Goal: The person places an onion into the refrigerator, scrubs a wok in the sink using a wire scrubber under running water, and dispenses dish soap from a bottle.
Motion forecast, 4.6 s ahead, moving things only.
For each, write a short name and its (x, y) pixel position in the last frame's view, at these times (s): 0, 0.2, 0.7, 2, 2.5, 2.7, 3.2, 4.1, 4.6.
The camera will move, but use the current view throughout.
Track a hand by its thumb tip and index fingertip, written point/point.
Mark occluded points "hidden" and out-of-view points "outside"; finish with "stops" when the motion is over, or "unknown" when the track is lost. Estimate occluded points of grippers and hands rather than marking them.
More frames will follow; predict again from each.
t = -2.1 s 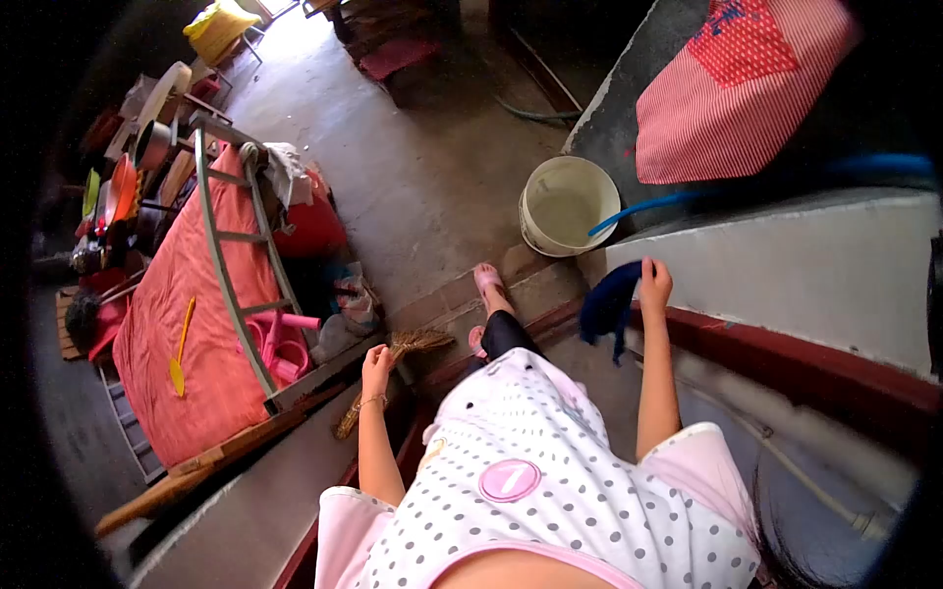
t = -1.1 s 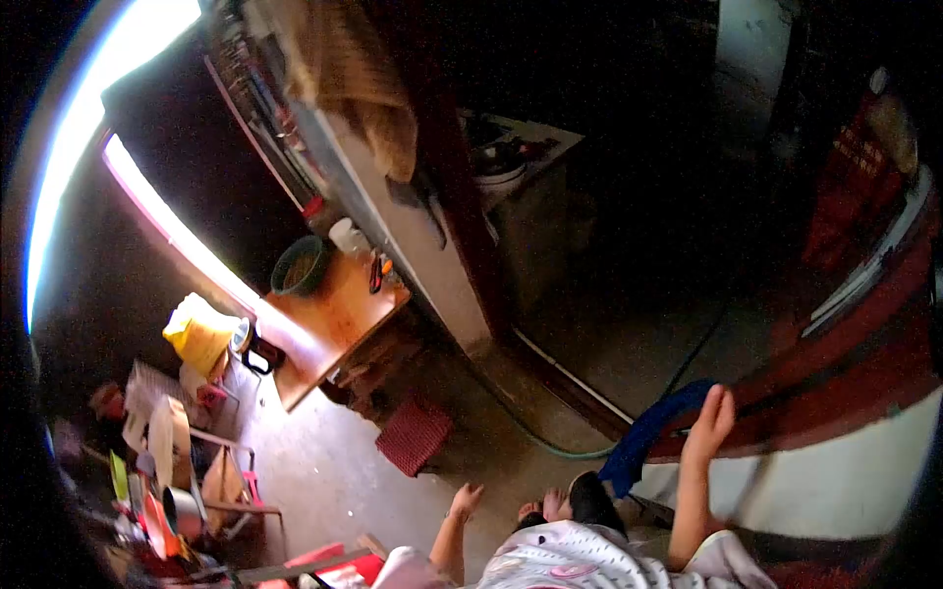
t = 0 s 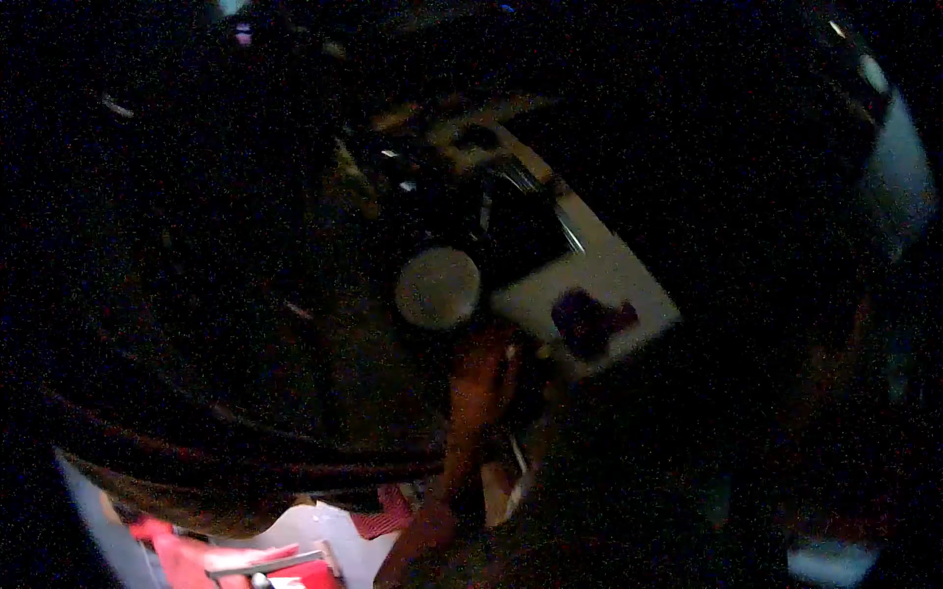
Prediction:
dark blue cloth: hidden hidden (634, 364) (706, 276) (535, 193) (429, 163) (392, 165) stops
left hand: (524, 379)/(517, 345) (498, 435)/(475, 405) (391, 581)/(321, 575) (690, 236)/(701, 236) (542, 123)/(544, 120) (478, 102)/(468, 97) (531, 96)/(522, 91) (581, 89)/(564, 82) (585, 97)/(571, 92)
right hand: (790, 363)/(808, 348) (772, 330)/(782, 309) (700, 341)/(700, 312) (773, 213)/(767, 213) (633, 139)/(628, 135) (609, 117)/(607, 115) (586, 86)/(589, 82) (585, 78)/(585, 78) (585, 74)/(586, 76)

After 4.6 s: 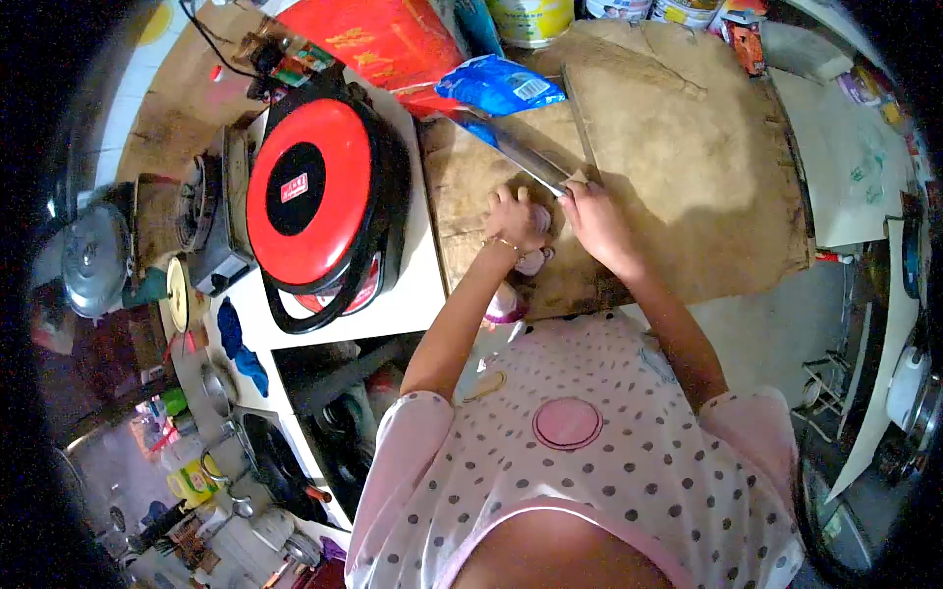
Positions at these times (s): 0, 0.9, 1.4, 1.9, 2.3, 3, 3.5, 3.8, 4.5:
red onion half: (504, 305) (504, 305) (504, 305) (504, 305) (504, 305) (504, 305) (504, 305) (523, 293) (725, 334)
steel cleaver: (510, 152) (530, 162) stops
purple onion scraps: (536, 219) (433, 342) (462, 391) (446, 471) (448, 535) hidden hidden hidden hidden
small white onion end slice: (530, 261) (530, 261) (533, 263) (565, 237) (420, 476) hidden hidden hidden hidden
left hand: (539, 244)/(517, 196) (425, 349)/(435, 329) (456, 399)/(459, 375) (446, 467)/(446, 456) (445, 532)/(449, 528) (503, 493)/(509, 492) (513, 374)/(461, 334) (549, 323)/(500, 275) (740, 398)/(753, 319)
right hand: (566, 198)/(570, 193) (547, 250)/(541, 222) (536, 282)/(521, 259) (555, 259)/(549, 232) (429, 490)/(409, 480) (485, 447)/(487, 438) (610, 385)/(616, 377) (637, 367)/(643, 356) (670, 397)/(671, 396)

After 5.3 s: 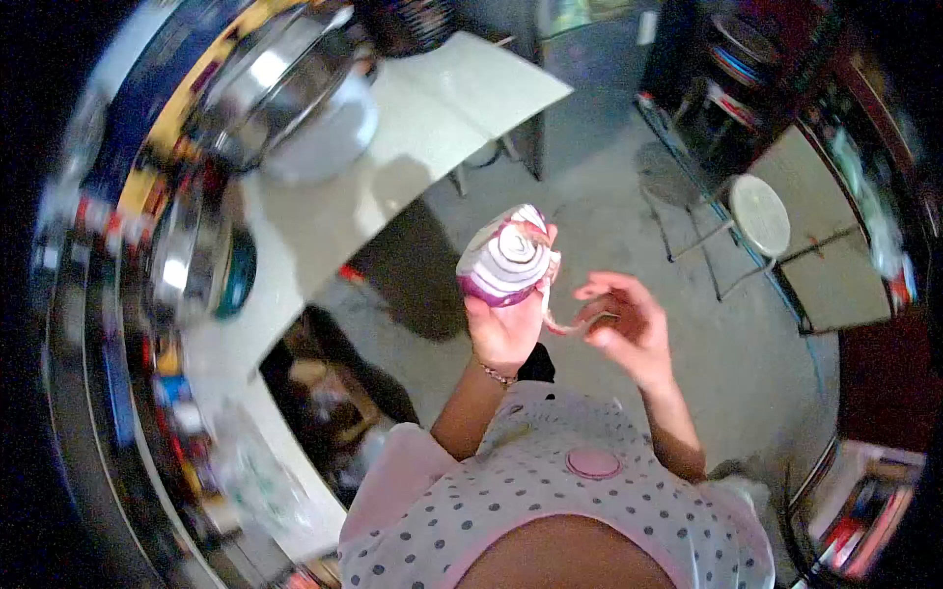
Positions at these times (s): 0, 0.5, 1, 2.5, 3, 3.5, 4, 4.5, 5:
red onion half: (505, 256) (604, 84) (794, 216) (839, 524) (866, 515) (869, 509) stops
left hand: (459, 298)/(515, 222) (570, 52)/(622, 67) (807, 186)/(813, 210) (862, 514)/(843, 534) (882, 506)/(870, 524) (886, 496)/(875, 518) (890, 486)/(877, 504) stops
right hand: (587, 334)/(595, 279) (619, 108)/(631, 105) (807, 247)/(820, 253) (832, 534)/(835, 536) (860, 548)/(859, 544) (867, 526)/(862, 528) (871, 520)/(867, 524) unknown

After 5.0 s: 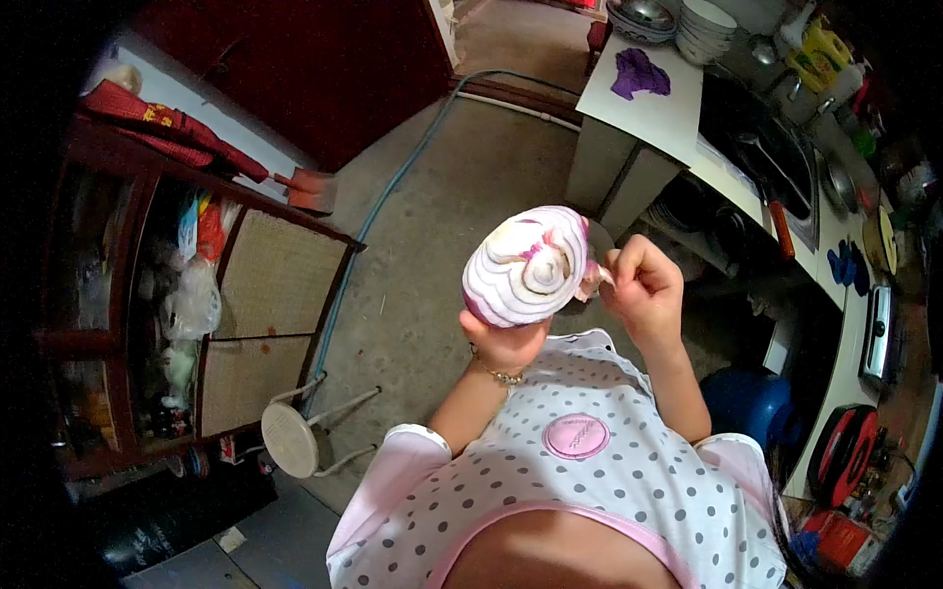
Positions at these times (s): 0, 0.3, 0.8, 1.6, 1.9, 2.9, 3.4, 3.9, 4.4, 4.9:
red onion half: (525, 267) (537, 279) (561, 290) (465, 296) (473, 300) (464, 341) (514, 339) (451, 367) (445, 355) (446, 349)
left hand: (436, 313)/(516, 224) (458, 338)/(535, 221) (491, 350)/(551, 258) (386, 345)/(480, 266) (397, 354)/(471, 269) (410, 400)/(459, 305) (449, 371)/(500, 320) (394, 400)/(429, 346) (386, 380)/(419, 337) (375, 361)/(420, 325)
right hand: (611, 288)/(622, 286) (600, 281)/(608, 281) (634, 282)/(630, 300) (700, 260)/(692, 285) (607, 247)/(606, 251) (506, 333)/(479, 292) (540, 390)/(532, 327) (470, 426)/(455, 390) (464, 387)/(472, 342) (485, 356)/(500, 324)

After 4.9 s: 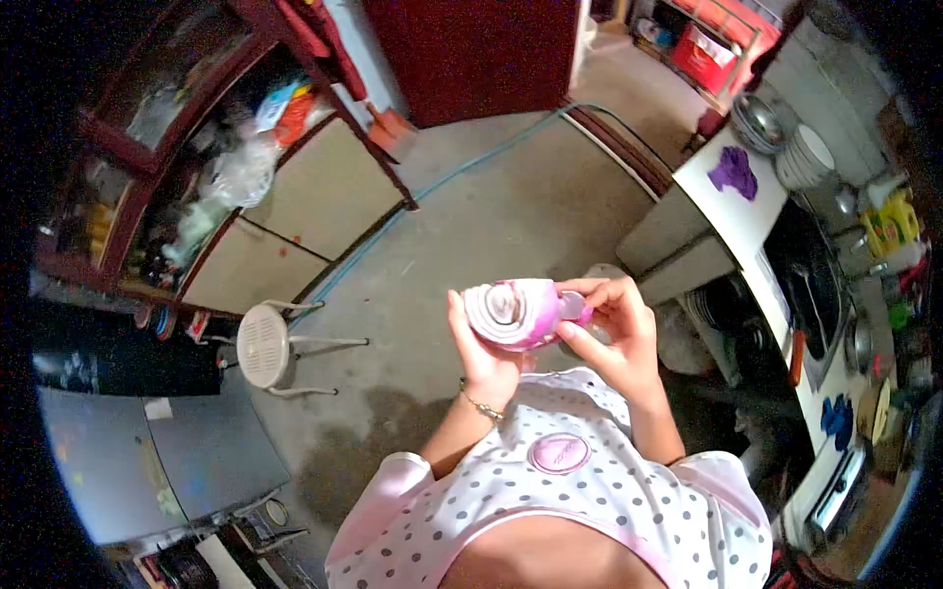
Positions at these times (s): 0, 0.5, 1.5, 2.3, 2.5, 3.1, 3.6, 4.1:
red onion half: (511, 314) (531, 311) (644, 355) (664, 411) (673, 410) (709, 376) (715, 362) (726, 369)
purple outer onion layer: hidden hidden hidden hidden hidden (681, 369) (674, 339) (681, 335)
left hand: (441, 294)/(497, 282) (464, 284)/(519, 278) (616, 295)/(652, 325) (656, 380)/(663, 385) (674, 386)/(676, 381) (673, 410)/(687, 356) (662, 364)/(672, 328) (670, 338)/(681, 331)
right hand: (563, 328)/(586, 307) (579, 352)/(612, 337) (648, 402)/(671, 342) (643, 442)/(682, 371) (650, 443)/(692, 376) (673, 426)/(787, 338) (686, 420)/(777, 301) (699, 423)/(778, 310)

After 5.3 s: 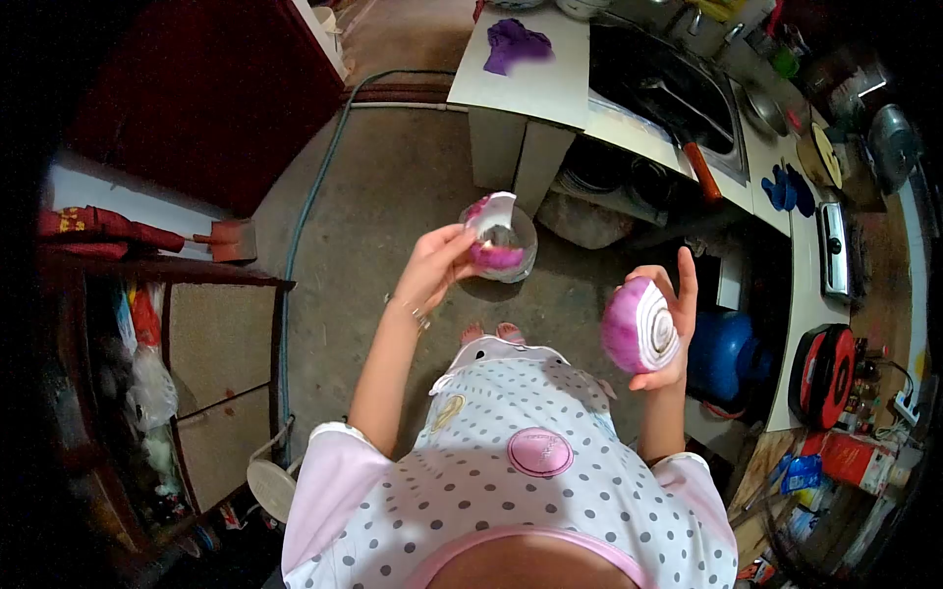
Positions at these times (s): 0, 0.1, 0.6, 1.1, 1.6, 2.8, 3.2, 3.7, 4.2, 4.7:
red onion half: (641, 325) (647, 332) (620, 327) (529, 325) (566, 465) outside outside outside outside outside
gray upper refrigerator door: outside outside outside outside outside hidden hidden (106, 502) (89, 439) (89, 439)
left hand: (468, 232)/(481, 231) (488, 223)/(487, 224) (515, 326)/(490, 287) (573, 332)/(487, 342) (597, 429)/(542, 487) outside outside outside outside outside
right hand: (628, 393)/(681, 246) (630, 395)/(688, 260) (613, 383)/(644, 258) (582, 359)/(460, 269) (598, 465)/(459, 477) outside outside unknown

